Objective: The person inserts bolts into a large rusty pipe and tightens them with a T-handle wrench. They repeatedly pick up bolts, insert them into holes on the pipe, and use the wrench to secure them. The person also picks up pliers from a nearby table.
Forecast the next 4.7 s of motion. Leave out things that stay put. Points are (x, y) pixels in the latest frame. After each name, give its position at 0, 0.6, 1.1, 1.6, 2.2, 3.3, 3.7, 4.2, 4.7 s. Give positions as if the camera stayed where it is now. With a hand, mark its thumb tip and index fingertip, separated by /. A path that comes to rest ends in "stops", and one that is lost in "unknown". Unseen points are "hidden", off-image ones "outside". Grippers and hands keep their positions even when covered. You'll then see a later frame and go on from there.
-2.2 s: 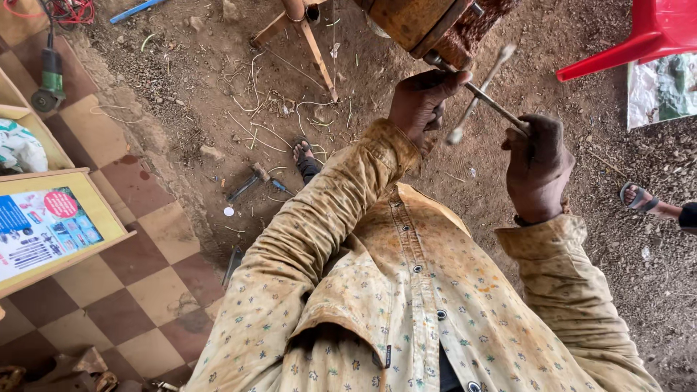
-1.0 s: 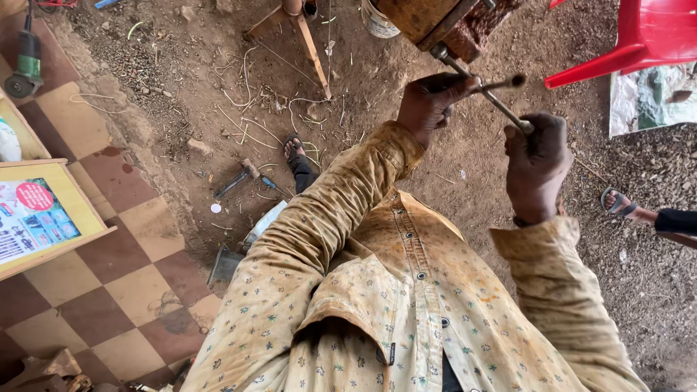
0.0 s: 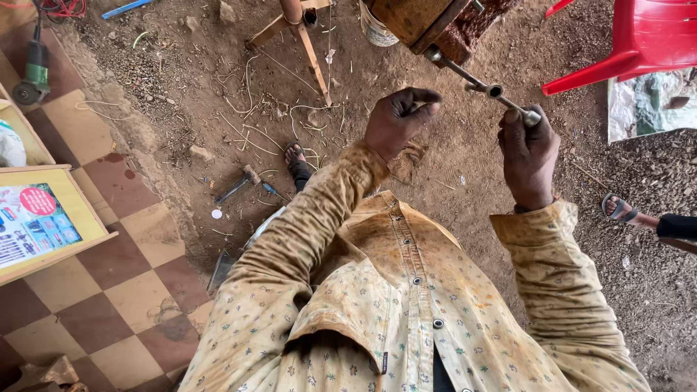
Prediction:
metal cross socket wrench: (487, 90) (486, 73) (496, 79) (478, 85) (470, 96) (479, 94) (478, 94) (472, 95) (475, 98)
left hand: (450, 104)/(455, 89) (466, 119)/(459, 124) (496, 100)/(468, 131) (411, 102)/(414, 135) (504, 76)/(523, 31) (483, 121)/(471, 147) (396, 125)/(413, 134) (438, 123)/(455, 151) (406, 116)/(421, 116)
right hand: (509, 107)/(504, 124) (514, 89)/(501, 100) (512, 91)/(536, 70) (482, 80)/(479, 89) (450, 119)/(471, 82) (475, 91)/(485, 79) (490, 74)/(477, 107) (458, 98)/(472, 76) (493, 77)/(475, 99)

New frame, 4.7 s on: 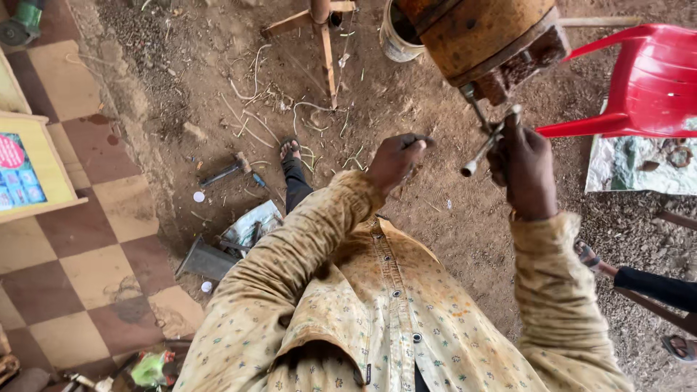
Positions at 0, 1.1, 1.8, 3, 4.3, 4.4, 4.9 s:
metal cross socket wrench: (490, 137) (503, 138) (497, 137) (512, 187) (493, 184) (489, 186) (484, 194)
left hand: (421, 139)/(434, 142) (468, 172)/(464, 198) (377, 154)/(384, 176) (344, 130)/(392, 139) (396, 171)/(407, 160) (393, 172)/(403, 160) (367, 158)/(373, 172)
right hand: (511, 122)/(490, 138) (493, 135)/(512, 124) (491, 136)/(503, 123) (528, 171)/(501, 179) (505, 182)/(486, 175) (502, 185)/(483, 176) (483, 195)/(485, 177)

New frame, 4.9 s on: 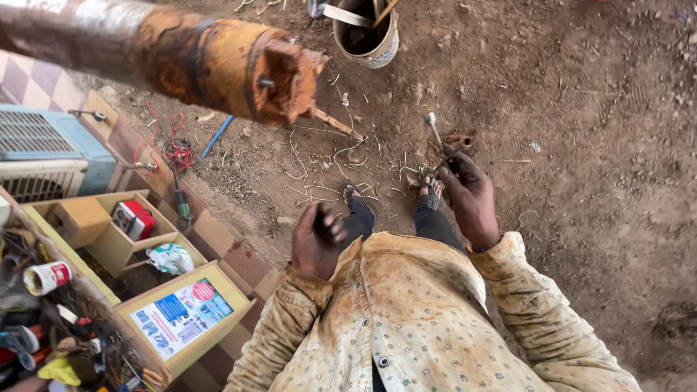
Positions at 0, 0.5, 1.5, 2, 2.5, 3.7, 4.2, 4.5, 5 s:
metal cross socket wrench: (445, 159) (364, 82) (374, 75) (397, 53) (439, 158) (310, 258) (302, 265) (324, 248) (231, 311)
small steel hex nut: hidden hidden hidden hidden (325, 202) (318, 226) (305, 205) hidden hidden
small steel hex nut: hidden hidden hidden hidden (321, 212) (314, 232) (301, 214) hidden hidden
left hand: (313, 201)/(322, 209) (304, 218)/(309, 239) (306, 224)/(314, 240) (308, 199)/(321, 214) (267, 209)/(320, 180) (278, 219)/(322, 206) (253, 214)/(302, 187) (274, 195)/(302, 177) (188, 300)/(188, 279)
right hand: (439, 162)/(438, 141) (373, 101)/(361, 78) (385, 75)/(386, 72) (404, 59)/(399, 59) (434, 148)/(423, 153) (310, 275)/(312, 257) (318, 214)/(312, 204) (298, 209)/(287, 198) (201, 287)/(196, 284)

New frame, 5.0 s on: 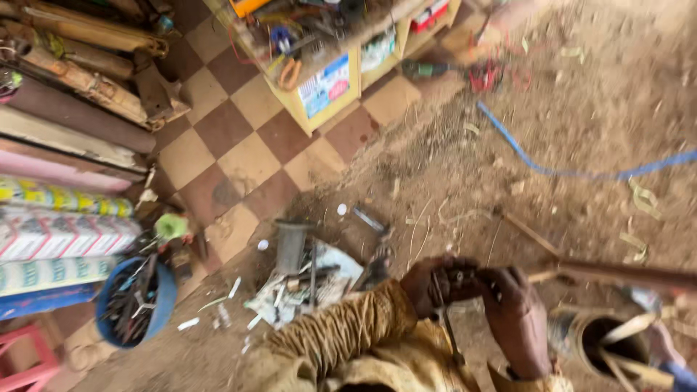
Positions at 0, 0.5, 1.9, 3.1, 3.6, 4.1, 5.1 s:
metal cross socket wrench: (442, 305) (394, 202) (306, 100) (295, 94) (292, 90) (295, 87) (299, 90)
left hand: (455, 246)/(485, 258) (397, 171)/(408, 159) (303, 91)/(307, 87) (295, 86)/(300, 84) (294, 82)/(299, 80) (297, 77)/(306, 79) (299, 81)/(306, 80)
right hand: (478, 279)/(481, 272) (425, 151)/(423, 146) (286, 25)/(287, 19) (264, 13)/(255, 7) (295, 11)/(295, 7) (319, 43)/(310, 40) (307, 33)/(295, 30)

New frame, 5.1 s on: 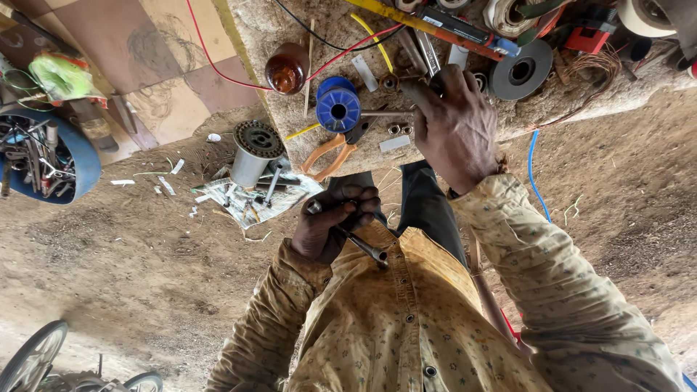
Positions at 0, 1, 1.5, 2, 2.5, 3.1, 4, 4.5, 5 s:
metal cross socket wrench: (346, 232) (331, 226) (322, 221) (419, 276) (445, 391) outside outside outside outside
left hand: (352, 201)/(363, 183) (337, 187)/(351, 168) (332, 186)/(347, 167) (444, 252)/(459, 241) (482, 386)/(487, 380) outside outside outside outside
right hand: (412, 84)/(389, 60) (405, 63)/(389, 59) (411, 75)/(417, 69) (508, 273)/(513, 260) outside outside outside outside outside

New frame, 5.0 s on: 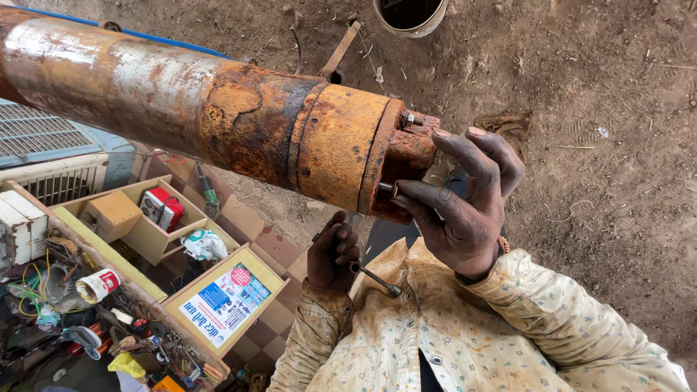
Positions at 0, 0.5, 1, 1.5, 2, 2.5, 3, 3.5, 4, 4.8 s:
metal cross socket wrench: (359, 268) (355, 265) (350, 260) (358, 262) (385, 287) (386, 275) (380, 275) (377, 272) stops
small steel hex nut: hidden hidden hidden hidden (382, 240) (409, 199) (394, 172) (397, 176) stops
small steel hex nut: hidden hidden hidden hidden hidden (380, 234) (369, 235) (364, 232) stops
thin metal washer: (394, 191) (374, 193) (342, 201) (343, 214) (330, 228) stops
left hand: (332, 223)/(344, 208) (330, 220)/(340, 206) (328, 214)/(338, 201) (337, 212)/(351, 200) (356, 227)/(398, 207) (355, 218)/(393, 207) (344, 222)/(379, 208) (339, 217)/(375, 206) stops
right hand: (398, 198)/(406, 183) (393, 191)/(406, 182) (393, 190)/(397, 175) (388, 185)/(395, 171) (396, 254)/(390, 240) (407, 198)/(406, 193) (398, 171)/(403, 163) (406, 180)/(407, 175) (399, 183)/(401, 175) (403, 185)/(410, 178)

